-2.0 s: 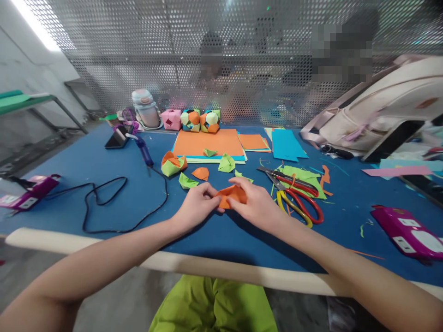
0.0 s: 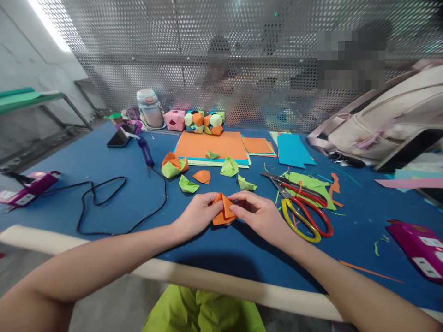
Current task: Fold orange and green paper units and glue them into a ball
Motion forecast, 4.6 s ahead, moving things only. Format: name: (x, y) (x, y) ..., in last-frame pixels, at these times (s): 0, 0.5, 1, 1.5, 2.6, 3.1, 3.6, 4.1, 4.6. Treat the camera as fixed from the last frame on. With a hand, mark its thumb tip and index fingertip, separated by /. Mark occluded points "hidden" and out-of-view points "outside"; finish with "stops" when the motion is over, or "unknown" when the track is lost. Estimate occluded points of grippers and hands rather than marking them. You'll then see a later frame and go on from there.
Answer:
left hand: (227, 202)/(226, 211) (231, 201)/(229, 211) (229, 200)/(232, 207) (228, 199)/(227, 210) (224, 198)/(230, 208) (226, 203)/(234, 199) (225, 207)/(232, 207) (227, 204)/(234, 207) (221, 200)/(227, 199)
right hand: (231, 207)/(228, 203) (241, 199)/(236, 203) (234, 199)/(238, 193) (239, 207)/(226, 204) (234, 211)/(224, 205) (231, 205)/(230, 204) (232, 205)/(232, 212) (234, 205)/(232, 213) (231, 204)/(232, 207)

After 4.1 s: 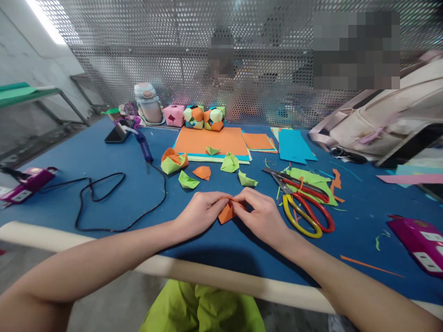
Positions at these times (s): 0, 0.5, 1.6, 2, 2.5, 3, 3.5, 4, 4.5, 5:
orange folded paper unit: (226, 211) (227, 202) (229, 207) (229, 208) (227, 204) (224, 209) (235, 201) (235, 207) (222, 222) (218, 231)
green folded paper unit: (188, 181) (188, 181) (188, 181) (188, 181) (188, 181) (188, 181) (192, 186) (210, 187) (220, 194) (218, 204)
left hand: (228, 200)/(235, 203) (222, 195)/(228, 195) (226, 196)/(231, 202) (227, 200)/(227, 210) (228, 198)/(225, 204) (225, 208)/(222, 207) (191, 174)/(185, 174) (197, 184)/(211, 171) (214, 194)/(220, 184) (220, 202)/(226, 192)
right hand: (235, 200)/(233, 209) (232, 200)/(232, 202) (233, 198)/(230, 204) (234, 199)/(232, 207) (233, 200)/(239, 213) (229, 204)/(231, 212) (238, 195)/(239, 199) (238, 199)/(237, 204) (229, 212)/(223, 215) (225, 222)/(217, 224)

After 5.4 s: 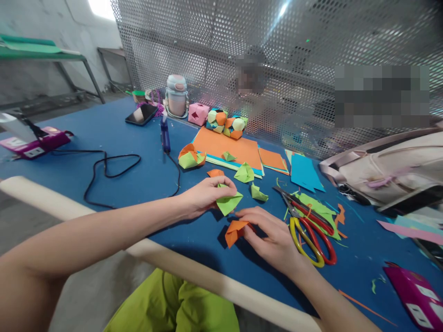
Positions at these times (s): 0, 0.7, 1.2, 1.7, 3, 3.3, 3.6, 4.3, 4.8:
orange folded paper unit: (235, 232) (243, 211) (243, 210) (243, 212) (244, 209) (244, 209) (261, 200) (246, 194) (247, 202)
green folded paper unit: (228, 200) (230, 208) (232, 206) (232, 205) (232, 199) (233, 198) (238, 199) (239, 206) (238, 204)
left hand: (237, 195)/(235, 192) (236, 201)/(240, 201) (240, 208)/(248, 205) (237, 211)/(244, 204) (243, 206)/(247, 197) (245, 209)/(247, 199) (239, 198)/(243, 191) (238, 201)/(233, 197) (237, 202)/(246, 198)
right hand: (245, 224)/(237, 226) (248, 206)/(246, 206) (250, 205)/(245, 201) (249, 206)/(243, 199) (250, 203)/(247, 196) (253, 203)/(251, 203) (272, 194)/(272, 194) (253, 201)/(254, 200) (254, 201)/(251, 199)

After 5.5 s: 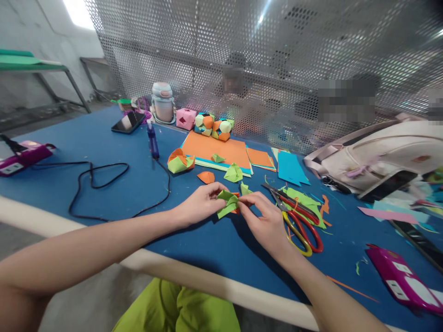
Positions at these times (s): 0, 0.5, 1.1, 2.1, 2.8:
orange folded paper unit: (235, 203) (235, 205) (226, 215) (232, 213) (233, 213)
green folded paper unit: (228, 204) (230, 202) (228, 209) stops
left hand: (227, 203)/(231, 199) (229, 205)/(231, 200) (234, 206)/(230, 207) (224, 208)/(222, 211) (225, 206)/(228, 205)
right hand: (242, 203)/(237, 205) (243, 201)/(239, 203) (240, 206)/(234, 207) (234, 206)/(228, 209) (236, 207)/(231, 210)

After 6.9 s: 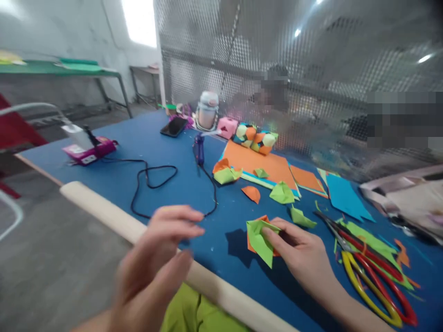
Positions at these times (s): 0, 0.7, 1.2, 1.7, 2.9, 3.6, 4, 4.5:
orange folded paper unit: (262, 234) (216, 172) (177, 158) (171, 161) (253, 210) stops
green folded paper unit: (262, 239) (209, 188) (174, 164) (167, 164) (247, 205) (244, 206) stops
blue hot glue gun: (199, 149) (199, 149) (199, 149) (194, 134) (283, 228) (281, 227) stops
right hand: (263, 229)/(261, 238) (213, 183)/(212, 189) (198, 148)/(199, 143) (188, 134)/(191, 136) (277, 229)/(279, 236) (274, 230)/(275, 235) stops

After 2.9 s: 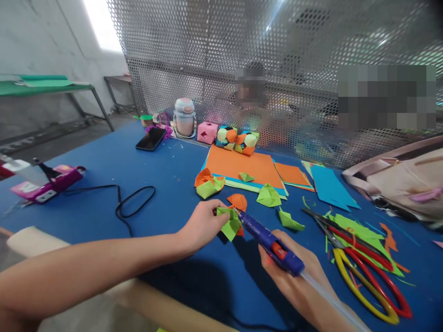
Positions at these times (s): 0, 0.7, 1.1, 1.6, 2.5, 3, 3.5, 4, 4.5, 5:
right hand: (262, 248)/(265, 255) (259, 249)/(262, 254) (260, 251)/(262, 255) (260, 250)/(261, 254) (260, 253)/(260, 257) (262, 252)/(265, 258) (262, 253)/(263, 259) (264, 252)/(266, 259) (264, 253)/(270, 264) (265, 252)/(275, 266)

